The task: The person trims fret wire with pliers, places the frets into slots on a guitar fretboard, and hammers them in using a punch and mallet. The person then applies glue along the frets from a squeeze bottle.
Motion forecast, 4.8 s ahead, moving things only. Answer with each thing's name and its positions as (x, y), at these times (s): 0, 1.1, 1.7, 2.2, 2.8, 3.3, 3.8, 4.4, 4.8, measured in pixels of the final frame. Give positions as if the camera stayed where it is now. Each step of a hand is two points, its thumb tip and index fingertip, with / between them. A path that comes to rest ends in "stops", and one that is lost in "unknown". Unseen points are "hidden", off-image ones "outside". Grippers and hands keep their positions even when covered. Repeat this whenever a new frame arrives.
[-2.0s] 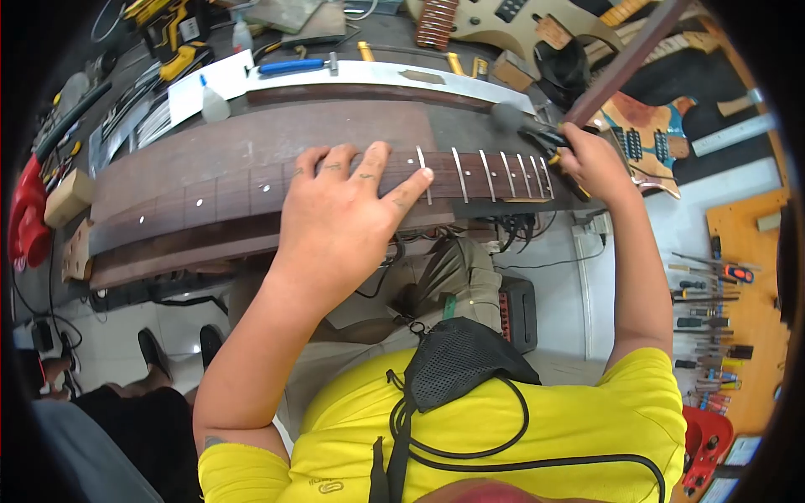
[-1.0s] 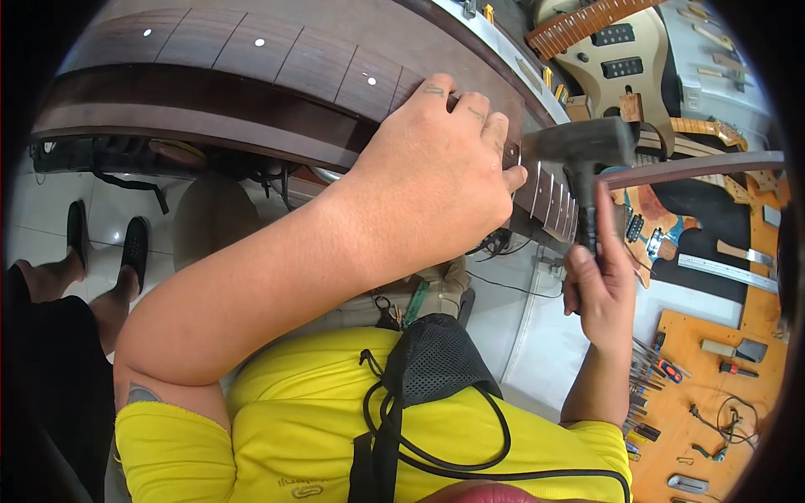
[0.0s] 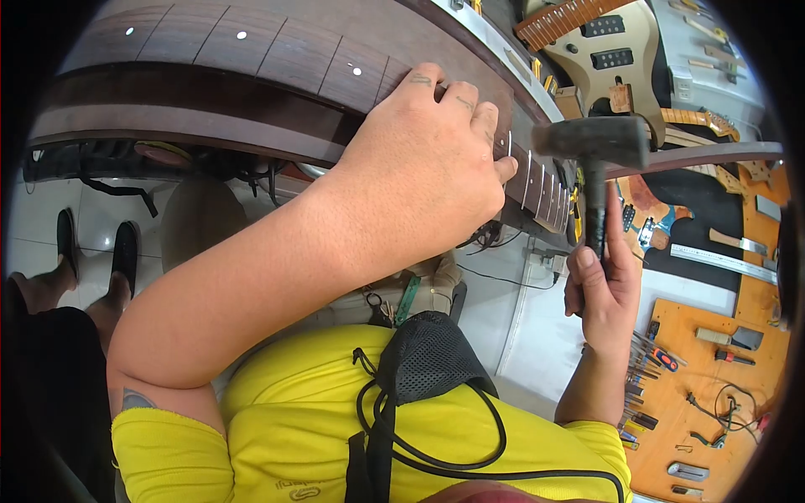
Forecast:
black mallet: (594, 176) (569, 191) (567, 207) (596, 219) (637, 221) (613, 231) (572, 212) (579, 199) (572, 191)
left hand: (479, 171)/(483, 153) (481, 152)/(489, 123) (479, 152)/(487, 124) (476, 151)/(486, 124) (479, 166)/(512, 120) (464, 160)/(510, 131) (473, 166)/(509, 121) (474, 152)/(498, 119) (457, 162)/(495, 150)
right hand: (581, 244)/(605, 188) (570, 267)/(597, 207) (557, 273)/(585, 219) (556, 281)/(586, 227) (603, 276)/(641, 231) (596, 282)/(620, 240) (563, 282)/(589, 224) (572, 269)/(601, 214) (572, 265)/(594, 208)

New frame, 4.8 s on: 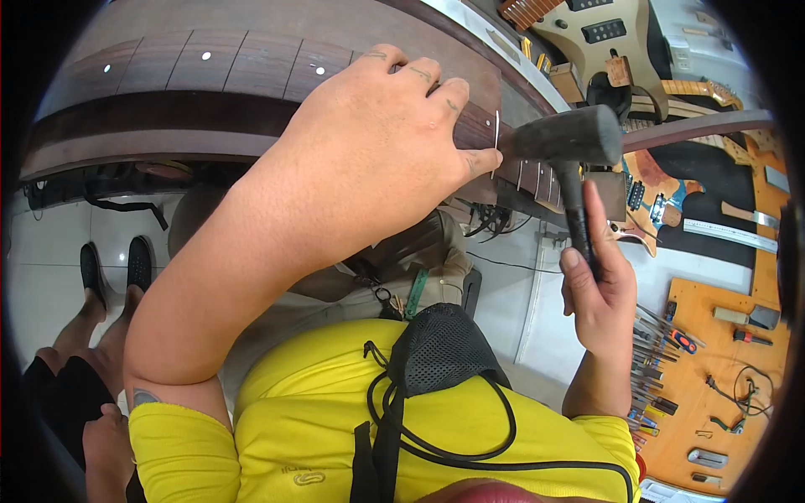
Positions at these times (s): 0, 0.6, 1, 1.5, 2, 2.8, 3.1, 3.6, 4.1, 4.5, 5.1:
black mallet: (567, 170) (582, 158) (611, 143) (596, 140) (571, 155) (604, 171) (595, 184) (569, 218) (616, 272) (606, 274) (602, 261)
blue-handled fret punch: outside outside outside outside outside outside outside outside outside (565, 30) (489, 130)
left hand: (436, 151)/(477, 134) (440, 153)/(484, 154) (436, 154)/(481, 153) (437, 155)/(481, 153) (439, 154)/(480, 152) (460, 144)/(483, 104) (468, 143)/(478, 102) (468, 164)/(503, 104) outside (564, 25)/(548, 31) (465, 141)/(490, 94)
right hand: (572, 248)/(592, 186) (583, 236)/(604, 172) (584, 222)/(606, 158) (584, 218)/(605, 156) (567, 237)/(586, 169) (589, 249)/(616, 189) (575, 256)/(605, 195) (563, 280)/(595, 219) (597, 299)/(592, 269) (588, 301)/(584, 272) (586, 290)/(582, 257)

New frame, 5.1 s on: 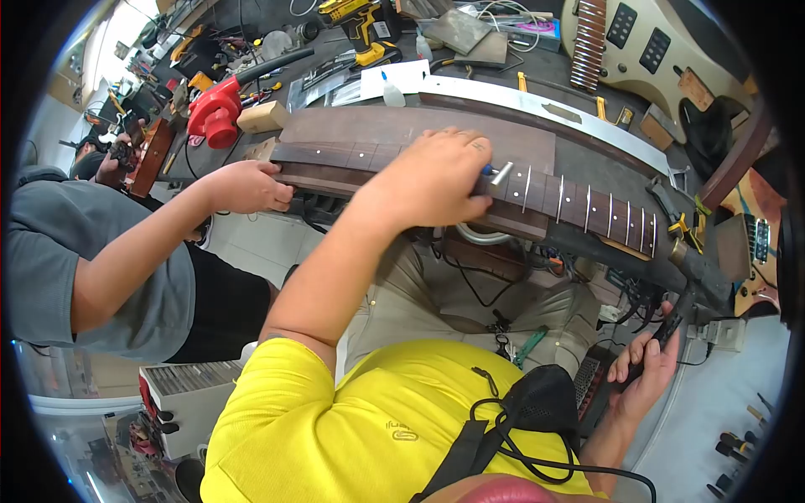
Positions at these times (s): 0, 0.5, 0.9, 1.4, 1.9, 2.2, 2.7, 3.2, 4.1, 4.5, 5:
black mallet: (684, 302) (729, 324) (761, 361) (762, 354) (756, 343) (753, 343) (750, 336) (753, 329) (751, 336) (750, 336) (742, 315)
blue-handled fret punch: (487, 170) (475, 150) (470, 56) (465, 33) outside (429, 16) (432, 14) (447, 23) (487, 87) (469, 135) (466, 146)
guitar neck with dark fretboard: (453, 172) (458, 131) (467, 44) (473, 20) (478, 10) (497, 15) (499, 27) (490, 33) (472, 83) (449, 129) (452, 143)
left hand: (482, 181)/(484, 149) (470, 156)/(493, 115) (493, 99)/(504, 43) (494, 85)/(504, 13) (462, 39)/outside (482, 31)/outside (462, 44)/(441, 6) (466, 54)/(451, 14) (485, 99)/(490, 68) (468, 153)/(486, 117) (473, 167)/(485, 131)
right hand: (658, 334)/(667, 303) (694, 362)/(705, 322) (720, 398)/(737, 346) (718, 395)/(737, 341) (719, 381)/(733, 336) (719, 380)/(733, 335) (717, 373)/(730, 329) (722, 371)/(731, 325) (722, 376)/(733, 331) (723, 378)/(731, 333) (718, 355)/(724, 311)

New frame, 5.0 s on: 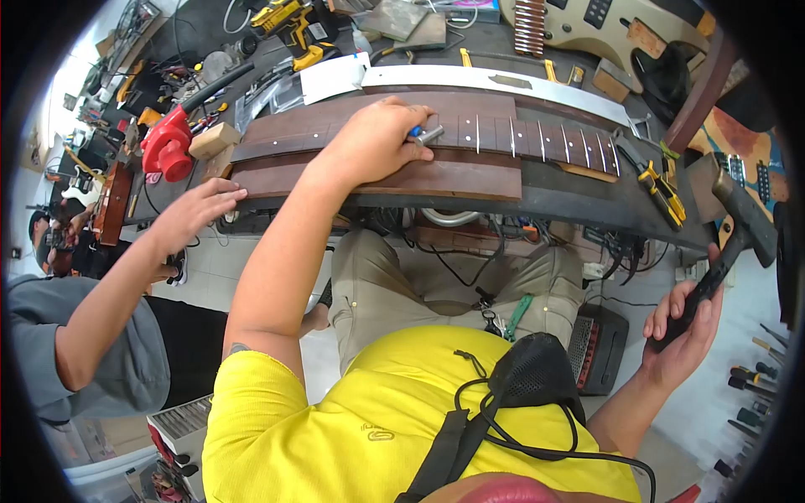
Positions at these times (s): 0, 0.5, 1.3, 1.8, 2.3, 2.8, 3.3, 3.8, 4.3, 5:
black mallet: (729, 251) (710, 239) (625, 176) (516, 76) (515, 57) (509, 85) (551, 67) (562, 78) (557, 73) (513, 83)
blue-handled fret punch: (416, 131) (402, 124) (450, 92) (456, 108) (447, 113) (445, 115) (446, 89) (438, 89) (456, 97) (456, 110)
left hand: (428, 151)/(434, 112) (424, 144)/(418, 112) (444, 95)/(444, 85) (442, 116)/(440, 115) (427, 121)/(430, 123) (427, 121)/(430, 121) (437, 98)/(437, 91) (433, 94)/(434, 80) (444, 102)/(443, 94) (442, 116)/(442, 115)
right hand: (712, 295)/(710, 250) (694, 288)/(692, 240) (608, 234)/(635, 189) (534, 137)/(539, 78) (539, 111)/(537, 58) (534, 136)/(535, 80) (564, 131)/(580, 69) (575, 147)/(591, 88) (571, 144)/(586, 81) (539, 131)/(544, 76)

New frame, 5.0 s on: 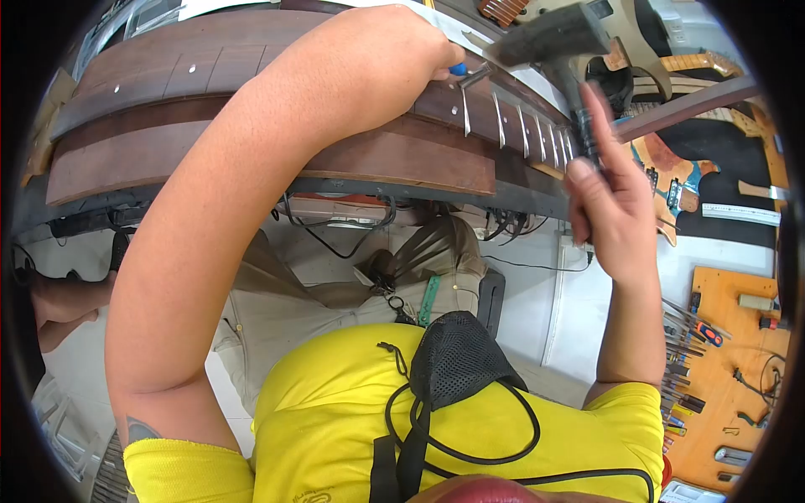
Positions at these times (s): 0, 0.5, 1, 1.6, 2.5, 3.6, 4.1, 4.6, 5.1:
black mallet: (566, 78) (614, 75) (669, 99) (651, 125) (567, 137) (598, 134) (743, 163) (571, 126) (651, 132)
blue-handled fret punch: (458, 69) (460, 74) (457, 75) (458, 105) (458, 103) (457, 76) (473, 88) (465, 102) (463, 96)
left hand: (437, 71)/(424, 67) (446, 75)/(435, 72) (443, 81)/(431, 73) (446, 106)/(465, 93) (435, 97)/(454, 87) (455, 80)/(460, 66) (466, 101)/(436, 78) (452, 108)/(431, 84) (455, 107)/(444, 78)
right hand: (591, 154)/(600, 90) (613, 158)/(634, 93) (615, 169)/(649, 109) (611, 203)/(645, 138) (602, 225)/(642, 156) (595, 227)/(622, 151) (703, 228)/(719, 173) (594, 205)/(619, 135) (628, 217)/(661, 150)

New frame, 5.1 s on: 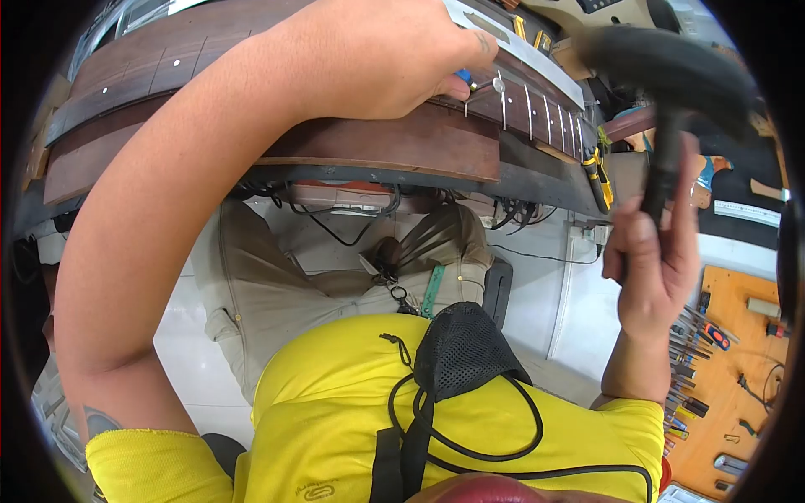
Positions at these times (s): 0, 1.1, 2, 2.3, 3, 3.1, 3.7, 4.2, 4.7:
black mallet: (669, 121) (700, 93) (594, 89) (578, 94) (617, 77) (605, 76) (635, 92) (577, 62) (695, 85)
blue-handled fret punch: (463, 77) (460, 67) (464, 66) (464, 65) (464, 61) (465, 61) (457, 14) (464, 42) (463, 47)
left hand: (454, 89)/(442, 58) (451, 79)/(441, 51) (453, 76)/(422, 63) (452, 79)/(416, 65) (453, 74)/(415, 60) (452, 70)/(415, 56) (458, 35)/(418, 32) (455, 59)/(412, 51) (457, 61)/(415, 53)
right hand: (642, 212)/(679, 142) (651, 172)/(683, 109) (615, 178)/(632, 105) (628, 179)/(657, 112) (655, 167)/(686, 106) (636, 166)/(657, 99) (632, 173)/(649, 111) (611, 143)/(624, 75) (659, 156)/(694, 95)

